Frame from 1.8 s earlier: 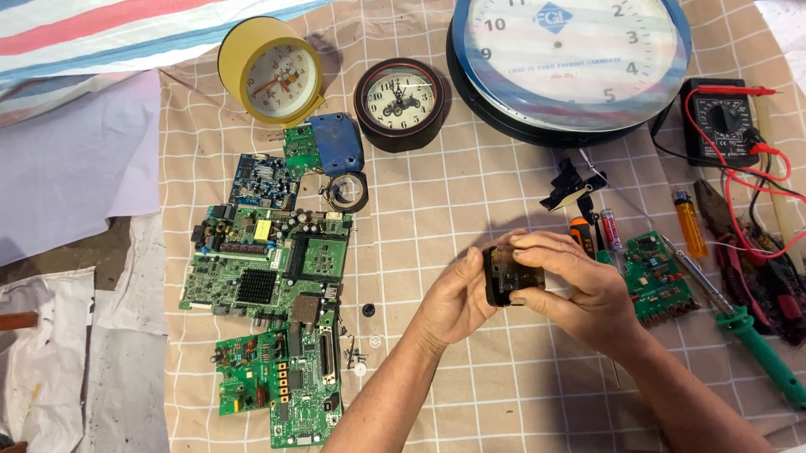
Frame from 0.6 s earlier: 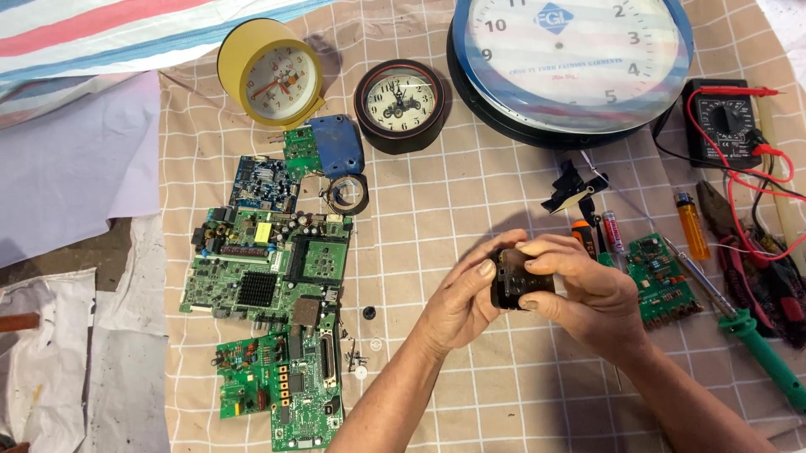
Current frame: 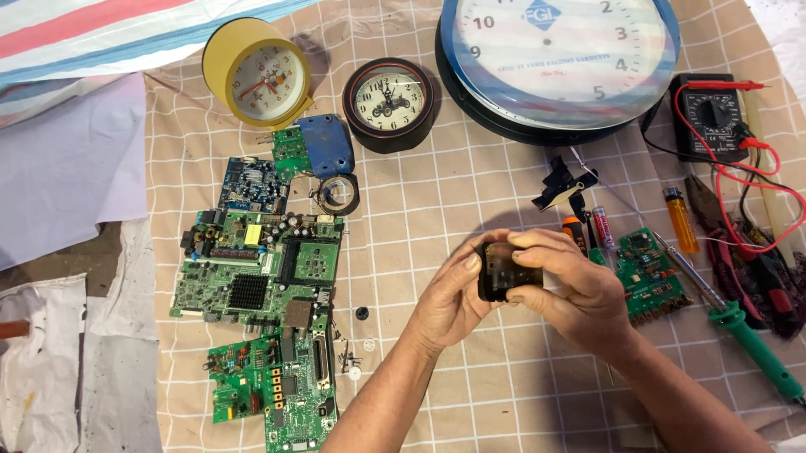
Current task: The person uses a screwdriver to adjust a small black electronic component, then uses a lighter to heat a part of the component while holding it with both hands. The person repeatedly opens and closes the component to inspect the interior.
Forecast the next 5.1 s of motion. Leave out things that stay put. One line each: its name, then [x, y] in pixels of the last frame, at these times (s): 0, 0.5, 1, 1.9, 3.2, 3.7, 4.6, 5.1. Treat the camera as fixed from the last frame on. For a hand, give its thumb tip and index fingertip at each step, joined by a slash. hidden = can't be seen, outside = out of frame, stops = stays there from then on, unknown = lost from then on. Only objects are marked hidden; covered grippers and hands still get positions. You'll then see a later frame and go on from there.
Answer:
smoky translucent plastic cover: [514, 268] [522, 261] [530, 220] [525, 225] stops
left hand: [479, 256]/[506, 231] [468, 252]/[504, 226] [455, 252]/[497, 224] [478, 260]/[505, 236] [487, 259]/[507, 236] stops
right hand: [507, 295]/[515, 255] [510, 290]/[524, 253] [525, 244]/[539, 216] [507, 271]/[512, 260] [512, 265]/[512, 246] stops

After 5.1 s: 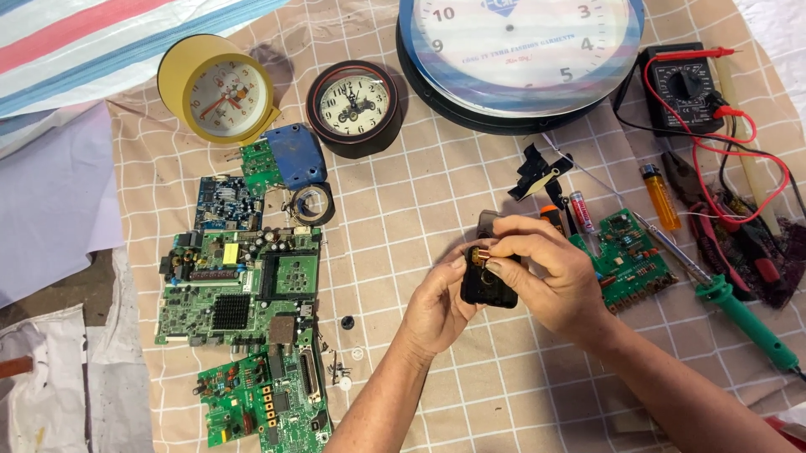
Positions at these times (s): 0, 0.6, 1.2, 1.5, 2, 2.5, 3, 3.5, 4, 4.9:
black clock movement housing with copper coil: [486, 278] [471, 263] [466, 261] [455, 256] [443, 256] [452, 254] [447, 247] [454, 254] [472, 260] [473, 259]
smoky translucent plastic cover: [491, 223] [502, 231] [508, 227] [511, 225] [505, 228] [502, 226] [502, 226] [527, 198] [486, 245] [475, 253]
left hand: [463, 261]/[487, 239] [443, 246]/[486, 224] [441, 249]/[470, 229] [427, 248]/[465, 228] [416, 246]/[452, 226] [423, 247]/[462, 225] [415, 243]/[451, 215] [422, 245]/[462, 221] [449, 248]/[473, 223] [455, 249]/[474, 220]
right hand: [492, 261]/[490, 245] [527, 234]/[521, 216] [492, 259]/[486, 240] [523, 247]/[517, 219] [530, 258]/[502, 228] [517, 249]/[506, 218] [525, 231]/[518, 199] [518, 223]/[528, 190] [487, 269]/[490, 241] [482, 276]/[480, 246]

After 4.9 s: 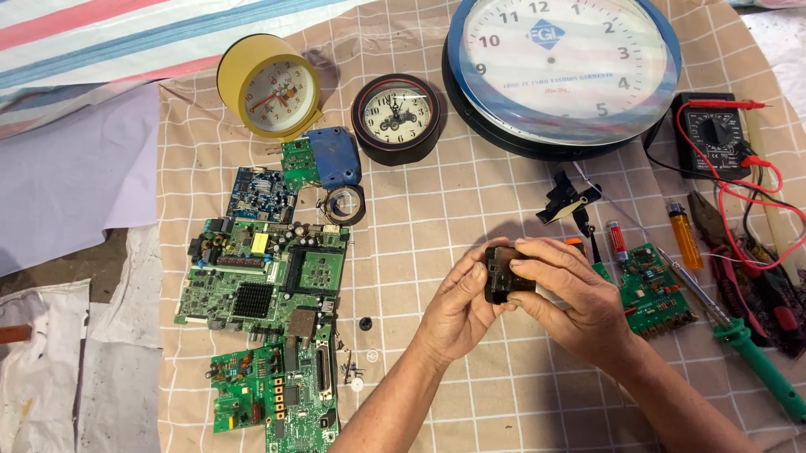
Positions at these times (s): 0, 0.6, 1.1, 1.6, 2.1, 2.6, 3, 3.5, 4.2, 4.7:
left hand: [483, 265]/[503, 238] [481, 264]/[501, 240] [477, 258]/[499, 237] [466, 253]/[499, 233] [474, 259]/[500, 232] [472, 260]/[495, 233] [474, 261]/[494, 231] [465, 255]/[497, 231] [462, 253]/[492, 227] [463, 253]/[491, 224]
right hand: [509, 293]/[512, 263] [508, 296]/[508, 266] [504, 288]/[498, 263] [496, 305]/[516, 239] [502, 303]/[522, 240] [512, 283]/[525, 232] [504, 289]/[518, 241] [508, 288]/[521, 241] [508, 280]/[531, 238] [507, 281]/[523, 238]

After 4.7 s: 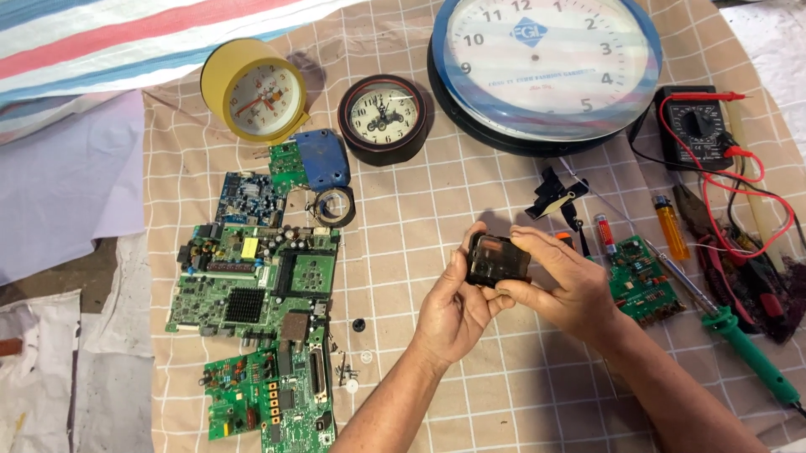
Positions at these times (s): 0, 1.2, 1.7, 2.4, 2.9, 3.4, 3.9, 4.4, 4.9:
black clock movement housing with copper coil: [490, 263] [492, 267] [488, 275] [490, 279] [491, 279] [493, 276] [497, 282] [501, 262] [492, 266]
smoky translucent plastic cover: [500, 260] [497, 265] [490, 273] [492, 275] [492, 275] [494, 273] [498, 279] [501, 260] [493, 264]
left hand: [454, 252]/[482, 222] [465, 265]/[483, 229] [462, 260]/[478, 240] [462, 264]/[479, 244] [466, 266]/[482, 245] [466, 263]/[481, 243] [472, 262]/[490, 243] [502, 271]/[494, 262] [490, 272]/[479, 267]
right hand: [499, 278]/[513, 235] [492, 283]/[506, 240] [487, 290]/[498, 248] [493, 296]/[503, 242] [495, 293]/[502, 245] [493, 290]/[502, 236] [508, 277]/[499, 264] [501, 261]/[497, 258] [504, 271]/[499, 267]

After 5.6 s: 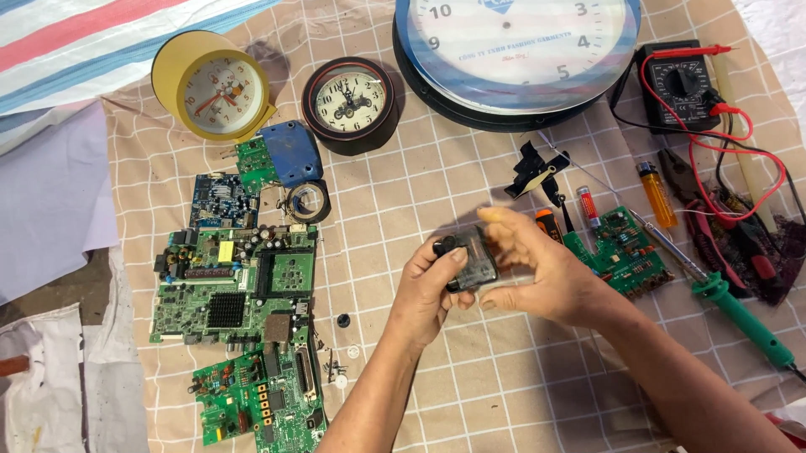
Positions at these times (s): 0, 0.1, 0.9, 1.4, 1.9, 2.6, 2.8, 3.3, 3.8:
black clock movement housing with copper coil: [466, 259] [472, 264] [474, 267] [478, 272] [468, 263] [432, 265] [435, 265] [461, 254] [472, 258]
smoky translucent plastic cover: [469, 258] [474, 263] [477, 266] [480, 270] [470, 263] [434, 264] [437, 264] [463, 252] [472, 255]
left hand: [466, 247]/[465, 247] [473, 255]/[469, 254] [478, 260]/[473, 260] [484, 261]/[479, 261] [474, 253]/[470, 247] [435, 260]/[430, 250] [438, 261]/[431, 254] [467, 246]/[459, 243] [477, 261]/[465, 242]
right hand: [474, 312]/[481, 214] [474, 313]/[472, 214] [473, 314]/[470, 222] [467, 314]/[468, 236] [483, 316]/[478, 212] [595, 183]/[594, 176] [620, 183]/[617, 178] [513, 229]/[503, 213] [487, 250]/[485, 261]

